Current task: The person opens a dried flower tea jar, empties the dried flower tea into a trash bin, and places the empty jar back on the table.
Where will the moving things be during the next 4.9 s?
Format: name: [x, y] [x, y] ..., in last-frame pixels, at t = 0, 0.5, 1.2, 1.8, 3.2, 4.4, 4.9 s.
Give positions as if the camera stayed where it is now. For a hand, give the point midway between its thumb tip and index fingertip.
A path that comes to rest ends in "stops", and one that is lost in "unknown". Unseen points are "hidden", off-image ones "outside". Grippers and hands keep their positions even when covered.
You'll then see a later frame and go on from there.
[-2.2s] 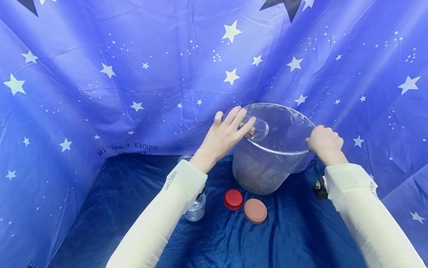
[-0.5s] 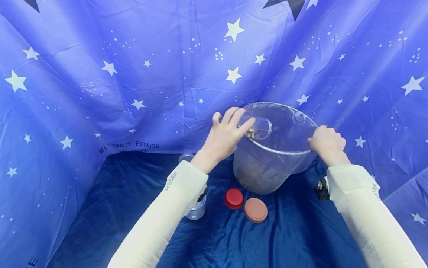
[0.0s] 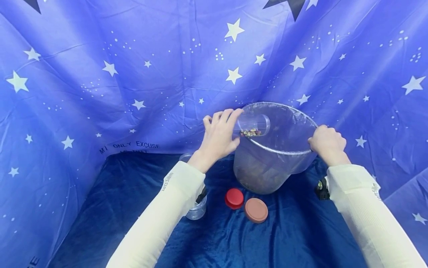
left hand: [246, 124] [246, 123] [253, 117] [258, 120] [245, 128] [244, 131] [246, 132]

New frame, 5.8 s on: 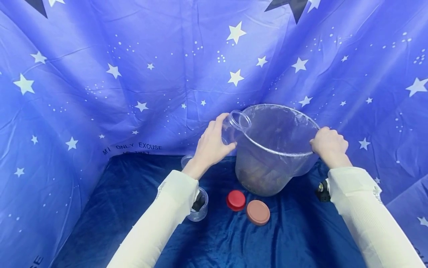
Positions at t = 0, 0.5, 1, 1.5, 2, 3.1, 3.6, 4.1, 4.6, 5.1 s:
clear plastic jar: [234, 127] [220, 128] [203, 125] [191, 127] [181, 131] [165, 149] [163, 165] [164, 177] [165, 182] [166, 185]
left hand: [238, 129] [223, 128] [208, 126] [195, 127] [188, 128] [170, 147] [167, 163] [167, 175] [168, 181] [170, 185]

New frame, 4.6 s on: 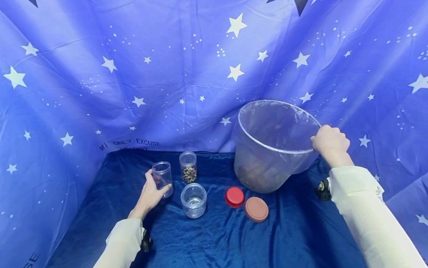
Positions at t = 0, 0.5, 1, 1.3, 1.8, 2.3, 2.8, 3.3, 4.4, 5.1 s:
clear plastic jar: [163, 179] [164, 182] [162, 185] [162, 184] [162, 185] stops
left hand: [166, 178] [169, 182] [169, 186] [169, 186] [169, 187] [170, 187] [166, 182] [162, 162] [174, 155] [179, 158]
right hand: [325, 137] [325, 137] [325, 137] [325, 137] [325, 139] [329, 138] [329, 129] [326, 119] [271, 123] [250, 128]

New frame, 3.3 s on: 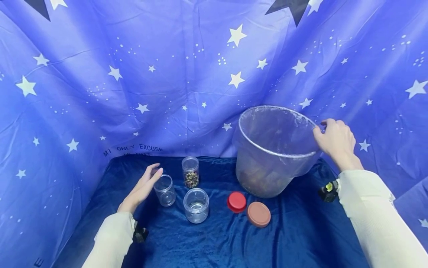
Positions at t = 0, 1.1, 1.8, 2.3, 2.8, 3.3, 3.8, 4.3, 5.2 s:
slim clear jar of dried flower buds: [191, 172] [191, 172] [191, 172] [191, 172] [191, 172] [192, 172] [194, 174] [199, 175] [204, 176]
left hand: [165, 167] [176, 160] [182, 163] [188, 165] [189, 166] [193, 166] [197, 169] [204, 169] [212, 172]
right hand: [325, 124] [272, 128] [250, 134] [232, 145] [233, 162] [232, 172] [232, 173] [230, 177] [214, 175]

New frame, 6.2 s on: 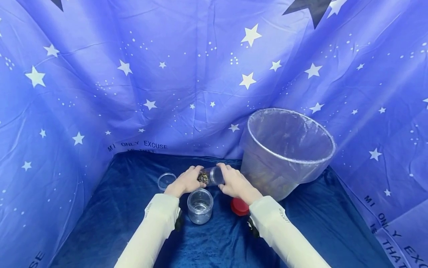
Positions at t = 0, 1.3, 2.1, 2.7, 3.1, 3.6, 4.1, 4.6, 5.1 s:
slim clear jar of dried flower buds: [211, 176] [214, 169] [223, 169] [225, 173] [226, 175] [229, 180] [229, 182] [228, 185] [226, 187]
left hand: [210, 176] [209, 171] [221, 173] [224, 177] [225, 177] [229, 183] [230, 186] [229, 188] [228, 192]
right hand: [224, 175] [227, 164] [238, 159] [240, 158] [241, 162] [244, 167] [246, 169] stops

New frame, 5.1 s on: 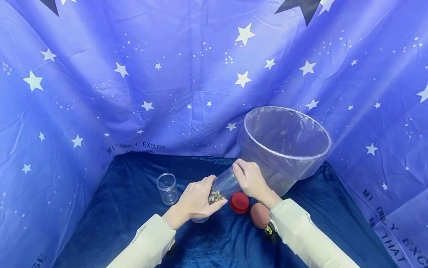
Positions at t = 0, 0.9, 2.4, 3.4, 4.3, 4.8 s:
slim clear jar of dried flower buds: [224, 185] [220, 180] [220, 176] [218, 174] [216, 176] [215, 183]
left hand: [226, 190] [223, 186] [220, 178] [218, 177] [219, 180] [219, 186]
right hand: [242, 170] [233, 167] [233, 162] [232, 165] [232, 169] [232, 172]

